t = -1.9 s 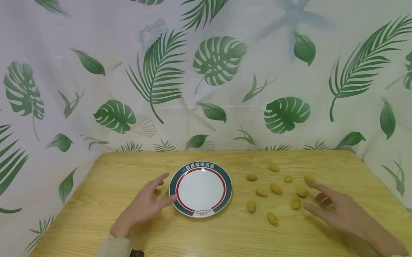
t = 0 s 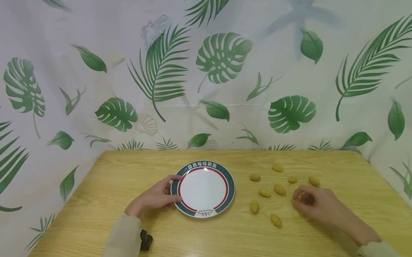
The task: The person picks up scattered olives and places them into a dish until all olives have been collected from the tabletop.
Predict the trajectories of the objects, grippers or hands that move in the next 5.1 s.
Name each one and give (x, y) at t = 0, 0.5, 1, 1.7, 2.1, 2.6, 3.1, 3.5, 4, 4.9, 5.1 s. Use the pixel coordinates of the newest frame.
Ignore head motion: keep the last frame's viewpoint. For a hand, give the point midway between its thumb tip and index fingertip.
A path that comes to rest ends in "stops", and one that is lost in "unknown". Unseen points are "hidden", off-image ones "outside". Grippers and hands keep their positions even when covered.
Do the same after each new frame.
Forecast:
yellow-green olive: (296, 203) (295, 201) (293, 199) (284, 194) (279, 193) (272, 190) (262, 188) (251, 187) (237, 185) (217, 186) (214, 186)
right hand: (292, 195) (292, 196) (290, 194) (283, 190) (278, 187) (271, 186) (262, 184) (253, 184) (240, 183) (222, 185) (218, 184)

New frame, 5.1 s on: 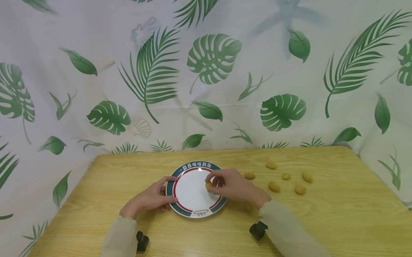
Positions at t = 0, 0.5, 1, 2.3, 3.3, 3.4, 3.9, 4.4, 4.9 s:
yellow-green olive: (209, 186) (202, 188) (196, 189) stops
right hand: (213, 183) (207, 184) (202, 185) (213, 177) (229, 176) (231, 176) (239, 177) (250, 178) (259, 181)

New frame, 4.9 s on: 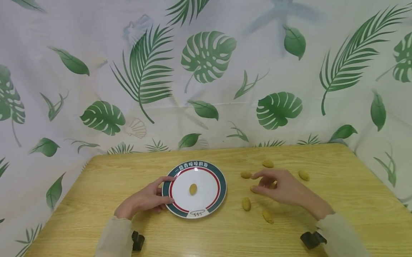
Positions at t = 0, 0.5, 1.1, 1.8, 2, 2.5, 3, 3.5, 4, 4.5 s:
yellow-green olive: (268, 216) (268, 216) (268, 216) (268, 216) (268, 216) (268, 215) (269, 212) (262, 205) (250, 193) (239, 186)
right hand: (256, 180) (265, 187) (269, 199) (268, 206) (267, 207) (268, 208) (268, 205) (262, 198) (251, 188) (242, 182)

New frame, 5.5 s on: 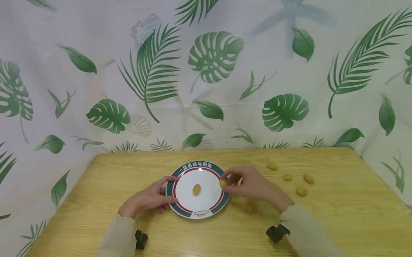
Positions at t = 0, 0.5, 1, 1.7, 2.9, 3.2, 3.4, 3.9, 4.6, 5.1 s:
yellow-green olive: (223, 184) (214, 187) (207, 191) (206, 194) stops
right hand: (228, 181) (219, 184) (212, 186) (211, 190) (213, 188) (216, 186) (219, 184) (228, 183) (241, 186) (251, 192)

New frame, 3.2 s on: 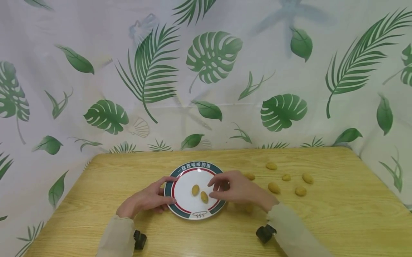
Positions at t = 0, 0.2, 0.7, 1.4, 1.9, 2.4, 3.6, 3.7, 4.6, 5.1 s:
yellow-green olive: (248, 208) (248, 208) (248, 208) (248, 208) (248, 208) (248, 208) (248, 207) (248, 205) (237, 194) (229, 186)
right hand: (215, 187) (218, 185) (227, 184) (240, 187) (250, 192) (252, 199) (250, 200) (250, 199) (240, 188) (233, 182)

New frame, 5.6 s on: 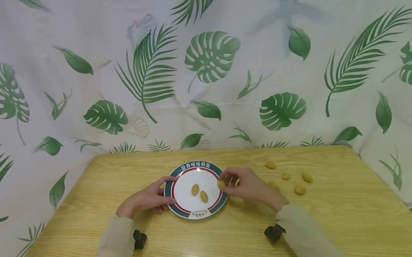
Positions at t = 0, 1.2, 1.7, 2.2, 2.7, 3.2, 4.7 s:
yellow-green olive: (221, 185) (212, 187) (211, 189) stops
right hand: (226, 181) (218, 183) (216, 184) (218, 183) (222, 181) (227, 180) (253, 177)

